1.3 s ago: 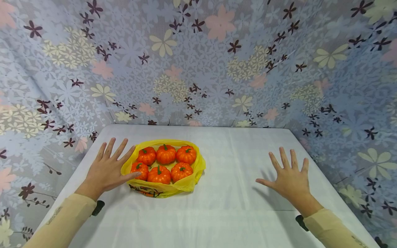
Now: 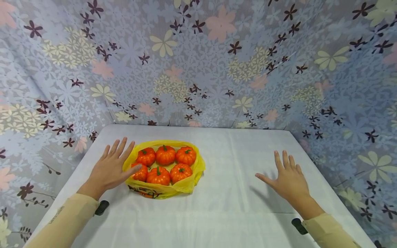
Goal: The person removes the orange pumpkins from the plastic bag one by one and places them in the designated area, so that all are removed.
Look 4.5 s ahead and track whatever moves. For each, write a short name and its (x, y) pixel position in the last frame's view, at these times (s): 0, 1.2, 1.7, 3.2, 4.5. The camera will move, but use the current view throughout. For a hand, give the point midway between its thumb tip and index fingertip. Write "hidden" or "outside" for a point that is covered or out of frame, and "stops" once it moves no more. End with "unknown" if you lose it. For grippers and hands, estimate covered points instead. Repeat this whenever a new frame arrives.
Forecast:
left hand: (143, 154) (135, 150) (138, 155) (139, 159) (140, 159)
right hand: (271, 162) (275, 162) (271, 163) (246, 163) (225, 165)

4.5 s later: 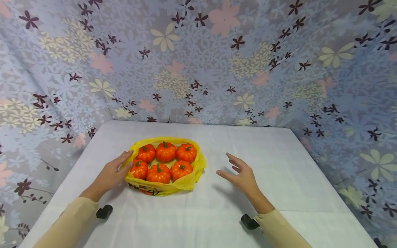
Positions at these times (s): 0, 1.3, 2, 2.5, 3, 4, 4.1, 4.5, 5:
right hand: (226, 162) (205, 158) (194, 159) (188, 161) (187, 164) (187, 169) stops

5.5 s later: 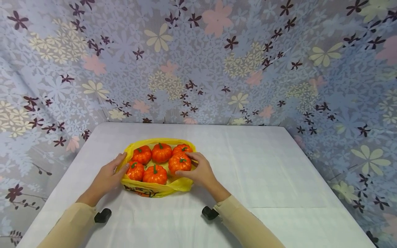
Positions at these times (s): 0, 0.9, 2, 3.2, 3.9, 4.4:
small orange pumpkin: (180, 164) (196, 154) (224, 151) (252, 154) (259, 157) (260, 158)
right hand: (185, 162) (201, 153) (230, 149) (259, 152) (267, 155) (268, 155)

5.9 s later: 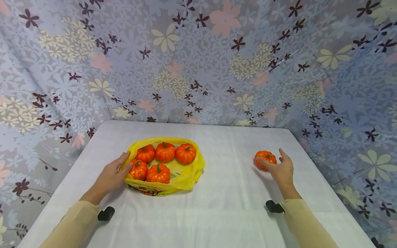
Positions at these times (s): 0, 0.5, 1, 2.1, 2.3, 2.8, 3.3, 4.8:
right hand: (274, 153) (274, 150) (269, 147) (254, 143) (248, 143) (229, 145) (214, 146) (194, 150)

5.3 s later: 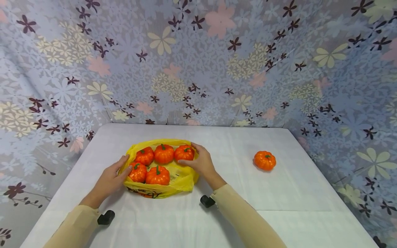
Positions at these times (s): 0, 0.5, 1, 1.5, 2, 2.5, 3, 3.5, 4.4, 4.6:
small orange pumpkin: (184, 154) (184, 155) (185, 154) (185, 155) (186, 153) (188, 151) (193, 149) (203, 146) (224, 150) (227, 151)
right hand: (190, 151) (189, 152) (190, 152) (190, 154) (191, 153) (193, 151) (198, 148) (208, 146) (229, 149) (232, 150)

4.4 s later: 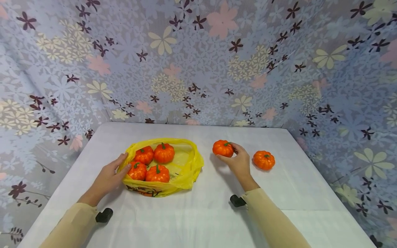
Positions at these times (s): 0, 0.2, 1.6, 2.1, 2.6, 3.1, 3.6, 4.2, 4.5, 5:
small orange pumpkin: (223, 149) (226, 150) (241, 157) stops
right hand: (228, 149) (231, 150) (246, 156) (245, 152) (234, 144) (223, 143) (211, 146) (201, 147) (198, 147) (193, 147)

